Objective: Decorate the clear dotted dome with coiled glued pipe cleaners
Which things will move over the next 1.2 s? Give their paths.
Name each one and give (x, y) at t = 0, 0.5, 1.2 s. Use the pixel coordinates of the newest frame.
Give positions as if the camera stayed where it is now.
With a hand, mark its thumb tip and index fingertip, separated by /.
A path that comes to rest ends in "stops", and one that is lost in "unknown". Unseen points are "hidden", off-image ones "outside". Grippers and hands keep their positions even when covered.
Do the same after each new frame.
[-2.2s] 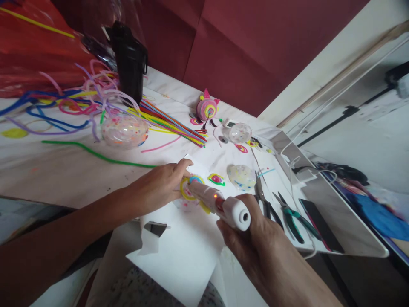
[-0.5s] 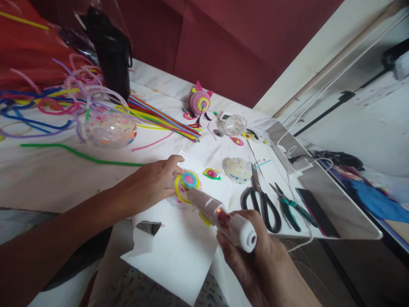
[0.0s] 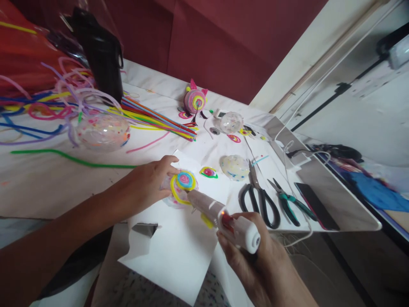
left hand: (168, 190)/(177, 165) (171, 187)/(176, 164) (172, 181)/(175, 164)

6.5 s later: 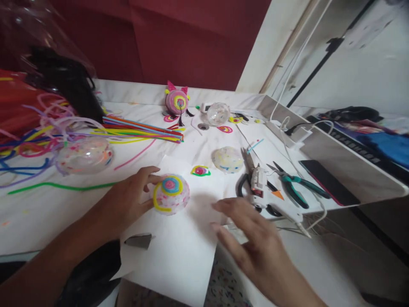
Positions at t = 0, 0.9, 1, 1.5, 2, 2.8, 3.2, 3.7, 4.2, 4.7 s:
left hand: (161, 195)/(159, 174) (160, 196)/(159, 174) (159, 196)/(159, 174) (159, 196)/(158, 174) (160, 194)/(166, 188) (169, 189)/(164, 172) (167, 188)/(165, 169) (167, 188)/(165, 171) (169, 188)/(165, 176) (169, 189)/(168, 187)
right hand: (218, 222)/(214, 205) (184, 203)/(178, 208) (186, 203)/(180, 207) (188, 197)/(187, 200) (189, 194)/(188, 198) (190, 187)/(185, 191) (189, 184)/(183, 187) (188, 186)/(184, 186) (186, 185)/(180, 187) (182, 192)/(179, 190)

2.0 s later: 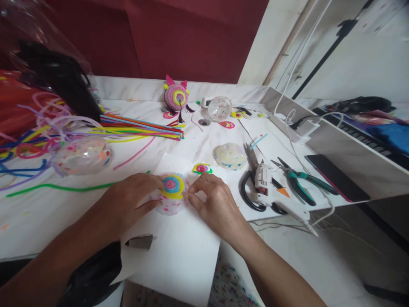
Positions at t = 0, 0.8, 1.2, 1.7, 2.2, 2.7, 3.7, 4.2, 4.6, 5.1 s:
left hand: (160, 195)/(166, 188) (169, 188)/(164, 171) (167, 188)/(165, 168) (167, 188)/(165, 170) (169, 187)/(165, 175) (169, 189)/(169, 187) (172, 191)/(177, 189) (169, 196)/(175, 193) (170, 192)/(179, 186) (164, 196)/(184, 189)
right hand: (190, 194)/(189, 197) (191, 186)/(186, 190) (190, 183)/(184, 186) (189, 184)/(185, 185) (187, 184)/(181, 186) (183, 192)/(179, 189) (183, 190)/(183, 194) (183, 190)/(183, 194) (185, 188)/(182, 194) (184, 189)/(179, 188)

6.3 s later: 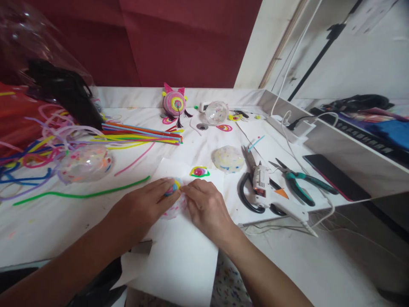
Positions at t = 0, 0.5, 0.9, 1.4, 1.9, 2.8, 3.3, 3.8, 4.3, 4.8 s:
clear dotted dome with pink, blue and yellow pipe cleaner coil: (172, 197) (172, 197) (173, 196) (171, 197) (169, 198) (169, 198) (167, 198) (165, 195) (159, 194) (162, 194)
white paper sheet with cut edge: (173, 242) (173, 242) (173, 242) (173, 242) (173, 242) (173, 242) (173, 243) (166, 244) (158, 245) (185, 194)
left hand: (161, 201)/(179, 194) (165, 204)/(180, 195) (170, 210)/(179, 196) (163, 205)/(176, 190) (162, 199)/(167, 181) (159, 195)/(163, 177) (160, 213)/(151, 194) (152, 204)/(158, 182) (161, 195)/(158, 169) (161, 203)/(162, 177)
right hand: (190, 196)/(176, 192) (191, 198)/(177, 192) (191, 197)/(176, 191) (190, 198)/(177, 190) (188, 195)/(178, 189) (181, 187)/(173, 184) (187, 207)/(182, 188) (184, 212)/(179, 195) (179, 223)/(171, 209) (180, 211)/(171, 200)

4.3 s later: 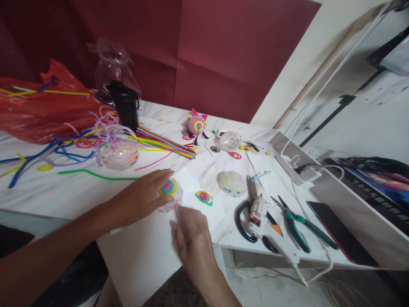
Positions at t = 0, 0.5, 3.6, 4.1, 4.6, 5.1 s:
clear dotted dome with pink, blue and yellow pipe cleaner coil: (169, 194) (171, 194) (167, 185) (166, 188) stops
white paper sheet with cut edge: (158, 234) (175, 210) stops
right hand: (179, 223)/(175, 208) (182, 213)/(178, 201) (164, 197)/(164, 193) (165, 197)/(165, 196) (167, 197)/(166, 195) (168, 196)/(169, 197)

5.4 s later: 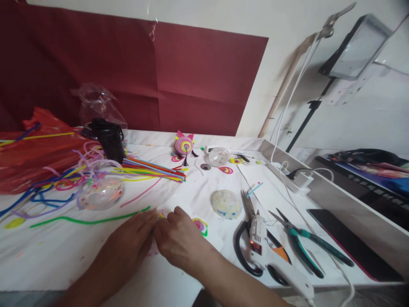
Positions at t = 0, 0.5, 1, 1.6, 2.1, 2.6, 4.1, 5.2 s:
right hand: (154, 238)/(159, 238) (157, 234)/(160, 237) (158, 234)/(161, 237) (156, 235)/(159, 238) (155, 236)/(160, 238) (157, 234)/(160, 238) (255, 248)/(251, 238) (249, 257)/(258, 232)

